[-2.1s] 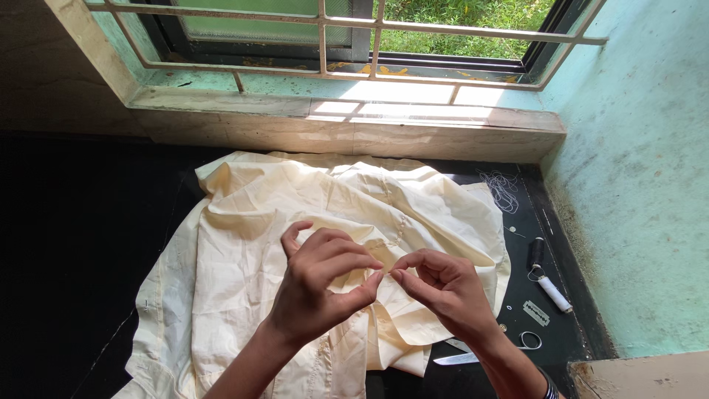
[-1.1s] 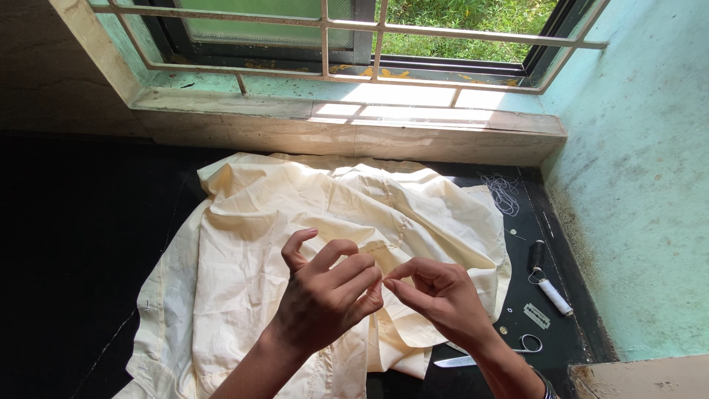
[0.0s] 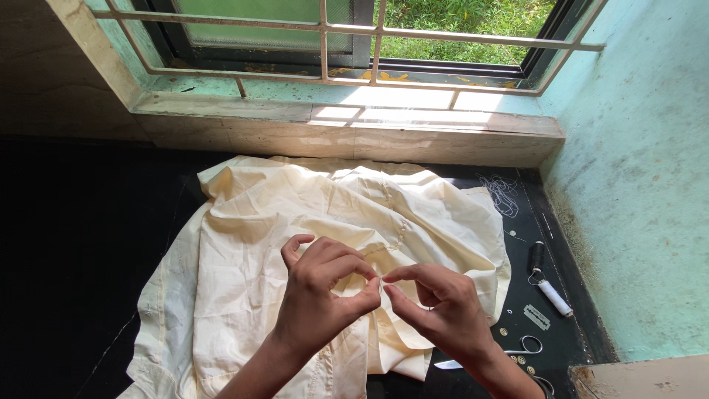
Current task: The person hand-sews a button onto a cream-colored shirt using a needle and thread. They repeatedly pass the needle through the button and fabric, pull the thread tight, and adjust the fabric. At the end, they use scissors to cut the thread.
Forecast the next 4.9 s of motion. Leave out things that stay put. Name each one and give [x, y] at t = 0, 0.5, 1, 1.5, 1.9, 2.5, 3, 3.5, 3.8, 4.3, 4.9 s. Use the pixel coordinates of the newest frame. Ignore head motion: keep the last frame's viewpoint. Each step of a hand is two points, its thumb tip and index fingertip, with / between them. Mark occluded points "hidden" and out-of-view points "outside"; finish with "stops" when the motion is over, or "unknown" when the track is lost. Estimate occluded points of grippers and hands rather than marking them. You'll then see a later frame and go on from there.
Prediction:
sewing needle with white thread: [380, 280] [386, 283] [385, 284] [383, 278] [378, 271] [385, 276] [386, 275] [396, 280] [421, 258] [464, 232] [334, 180]
left hand: [376, 287]/[366, 283] [383, 293]/[373, 291] [381, 294]/[373, 291] [370, 285]/[363, 279] [371, 281]/[364, 279] [378, 288]/[373, 285] [366, 276]/[359, 274] [389, 284]/[384, 244] [391, 310]/[381, 238] [377, 283]/[382, 283] [317, 177]/[332, 189]
right hand: [392, 295]/[390, 279] [394, 294]/[394, 284] [398, 296]/[397, 293] [405, 288]/[403, 285] [398, 296]/[398, 262] [391, 297]/[398, 275] [403, 285]/[402, 282] [408, 283]/[403, 278] [429, 263]/[424, 257] [474, 240]/[471, 235] [434, 290]/[443, 281]

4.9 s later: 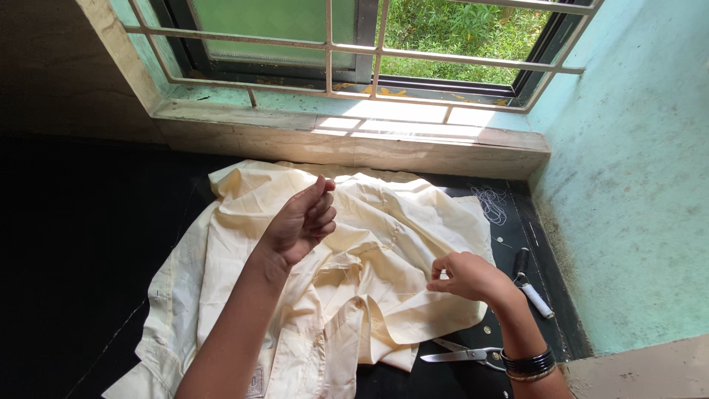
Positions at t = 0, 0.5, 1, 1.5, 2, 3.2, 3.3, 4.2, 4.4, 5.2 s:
sewing needle with white thread: [335, 183] [347, 193] [430, 214] [437, 231] [422, 241] [345, 270] [345, 270] [361, 263] [369, 277] [428, 219]
left hand: [318, 178]/[331, 190] [305, 178]/[371, 194] [267, 173]/[319, 195] [270, 173]/[314, 173] [269, 172]/[300, 179] [315, 200]/[327, 212] [311, 200]/[323, 211] [354, 237]/[358, 241] [351, 237]/[355, 240] [347, 301]/[361, 278]
right hand: [424, 289]/[433, 282] [363, 239]/[362, 251] [456, 216]/[452, 234] [444, 227]/[456, 245] [427, 245]/[424, 253] [376, 303]/[357, 282] [372, 298]/[369, 292] [363, 297]/[363, 290] [371, 282]/[384, 284] [434, 219]/[444, 229]

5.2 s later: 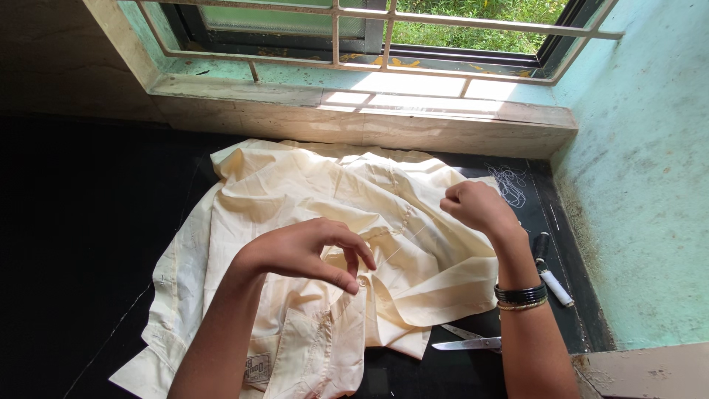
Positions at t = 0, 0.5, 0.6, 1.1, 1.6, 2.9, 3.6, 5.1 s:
cream-colored shirt: [323, 255] [323, 255] [323, 255] [323, 256] [322, 254] [321, 243] [314, 239] [313, 235]
sewing needle with white thread: [441, 203] [423, 215] [419, 217] [400, 230] [404, 228] [392, 235] [368, 279] [372, 249]
left hand: [354, 296]/[369, 270] [357, 266]/[362, 268] [355, 268]/[355, 271] [357, 274]/[360, 277] [360, 291]/[362, 291] [349, 282]/[357, 280] [349, 283]/[359, 283] [344, 301]/[356, 290]
right hand: [447, 203]/[458, 213] [406, 232]/[404, 204] [389, 264]/[374, 241] [406, 233]/[402, 229] [411, 231]/[409, 226] [413, 211]/[403, 222] [371, 283]/[376, 288] [382, 261]/[376, 253]

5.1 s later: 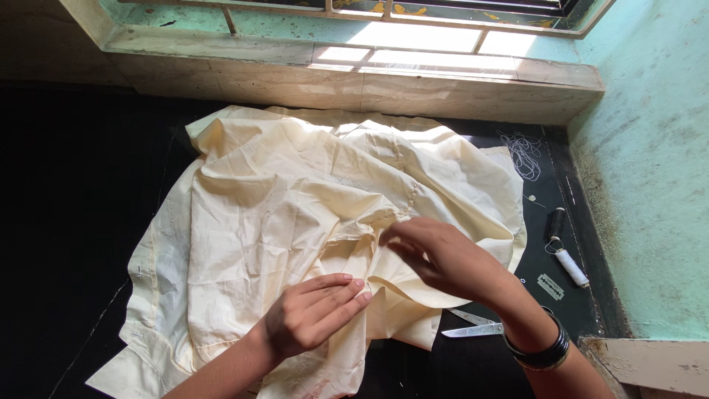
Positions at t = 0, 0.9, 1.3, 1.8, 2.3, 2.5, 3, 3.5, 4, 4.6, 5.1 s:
sewing needle with white thread: [380, 241] [359, 266] stops
left hand: [350, 302]/[364, 290] [352, 283]/[357, 277] [352, 282]/[353, 272] [350, 280]/[353, 261] [350, 279]/[352, 256] [350, 280]/[352, 258] [352, 280]/[350, 261] [353, 280]/[353, 259] stops
right hand: [392, 254]/[385, 245] [369, 249]/[362, 254] [376, 248]/[368, 250] [370, 266]/[361, 268] [373, 276]/[362, 273] stops

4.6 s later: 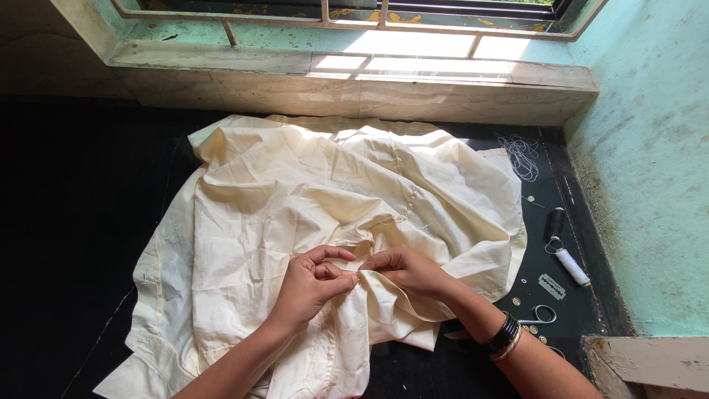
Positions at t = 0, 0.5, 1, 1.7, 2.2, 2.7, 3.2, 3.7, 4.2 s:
right hand: [369, 280]/[358, 277] [369, 280]/[358, 277] [368, 280]/[357, 277] [373, 280]/[374, 270] [364, 280]/[366, 274] [361, 282]/[361, 274] [358, 282]/[358, 277] [359, 282]/[360, 274] [404, 266]/[402, 257]

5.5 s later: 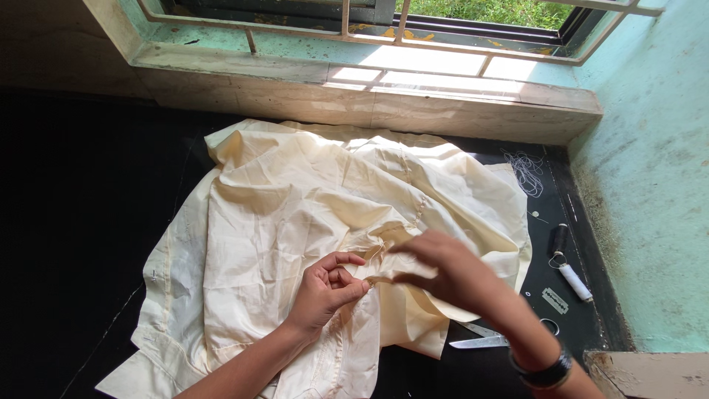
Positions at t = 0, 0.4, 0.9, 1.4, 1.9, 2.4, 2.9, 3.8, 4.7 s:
sewing needle with white thread: [370, 282] [368, 279] [373, 297] [373, 281] [376, 286] [504, 183] [384, 267] [392, 258] [373, 270]
left hand: [365, 287]/[364, 265] [361, 291]/[362, 277] [372, 330]/[381, 321] [362, 292]/[362, 280] [368, 291]/[367, 270] [359, 281]/[354, 259] [360, 280]/[358, 247] [360, 277]/[357, 255] [360, 277]/[369, 273]
right hand: [394, 284]/[387, 257] [426, 315]/[429, 313] [389, 295]/[372, 281] [382, 316]/[394, 289] [388, 292]/[383, 285] [510, 186]/[510, 182] [392, 272]/[388, 261] [404, 247]/[404, 261] [378, 275]/[398, 278]

